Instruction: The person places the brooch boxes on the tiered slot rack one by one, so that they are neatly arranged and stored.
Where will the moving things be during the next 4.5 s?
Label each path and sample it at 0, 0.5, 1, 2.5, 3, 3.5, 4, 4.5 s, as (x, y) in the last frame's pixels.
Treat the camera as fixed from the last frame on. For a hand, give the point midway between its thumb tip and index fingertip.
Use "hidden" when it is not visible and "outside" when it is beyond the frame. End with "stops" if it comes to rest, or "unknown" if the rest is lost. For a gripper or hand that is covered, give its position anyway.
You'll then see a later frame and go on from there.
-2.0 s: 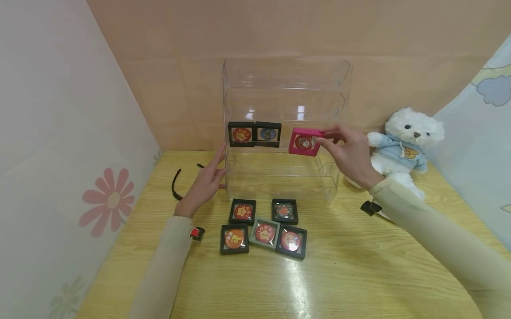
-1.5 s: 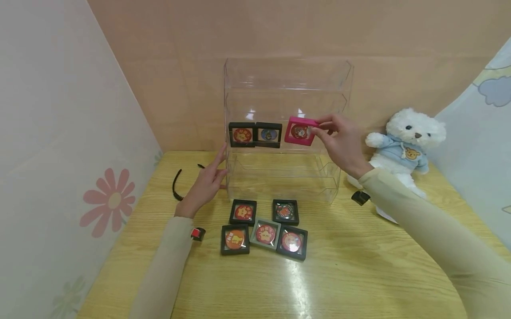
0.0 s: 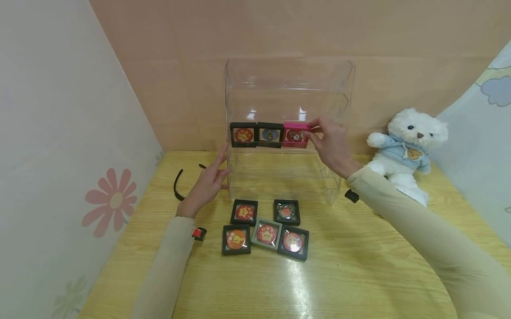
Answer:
right hand: (310, 129) (317, 127) (332, 136) (336, 237) (327, 251) (314, 249) stops

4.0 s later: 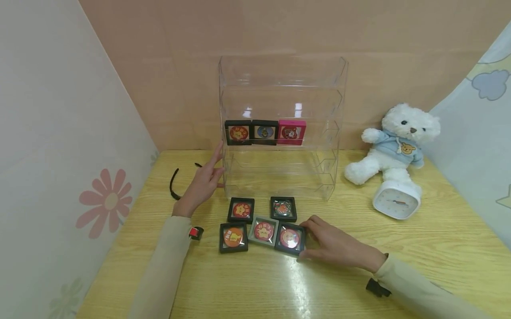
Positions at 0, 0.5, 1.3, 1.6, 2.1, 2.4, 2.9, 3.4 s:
black box with red-orange brooch: (291, 238) (293, 239) (296, 241) (297, 241) (300, 234) (304, 220) (318, 188) (329, 150)
right hand: (303, 245) (307, 244) (312, 240) (314, 236) (318, 229) (324, 216) (342, 186) (354, 147)

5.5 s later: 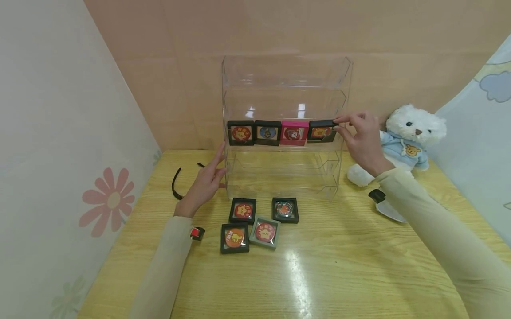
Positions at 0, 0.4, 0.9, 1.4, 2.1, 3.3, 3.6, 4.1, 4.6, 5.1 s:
right hand: (341, 124) (339, 125) (342, 125) (339, 155) (320, 215) (300, 218) (295, 219) (295, 216) (301, 216) (305, 215)

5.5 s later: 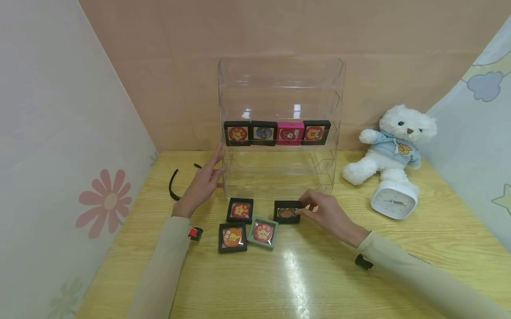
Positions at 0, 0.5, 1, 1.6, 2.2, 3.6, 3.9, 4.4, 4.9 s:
black box with dark green brooch: (287, 212) (288, 206) (276, 192) (259, 164) (249, 154) (238, 161) stops
right hand: (302, 211) (303, 205) (291, 190) (274, 162) (262, 151) (250, 156) (255, 154) (277, 158) (285, 187)

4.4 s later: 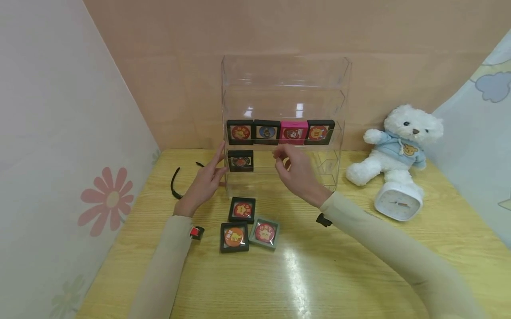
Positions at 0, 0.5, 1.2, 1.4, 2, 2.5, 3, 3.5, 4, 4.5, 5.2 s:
gray-green brooch box: (264, 232) (264, 232) (264, 232) (264, 232) (264, 232) (265, 232) (266, 232) (269, 234) (271, 234) (271, 235) (273, 199)
right hand: (280, 158) (288, 187) (301, 227) (300, 234) (285, 239) (277, 238) (278, 238) (280, 240) (284, 232) (284, 232) (288, 196)

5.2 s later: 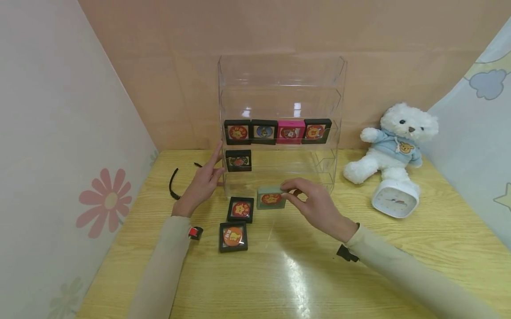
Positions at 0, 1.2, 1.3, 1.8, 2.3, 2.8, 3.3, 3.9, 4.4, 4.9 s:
gray-green brooch box: (271, 198) (266, 155) (266, 155) (264, 160) stops
right hand: (285, 195) (279, 149) (278, 150) (275, 155) (275, 154) (288, 158) (291, 190) (279, 217) (265, 215) (256, 212)

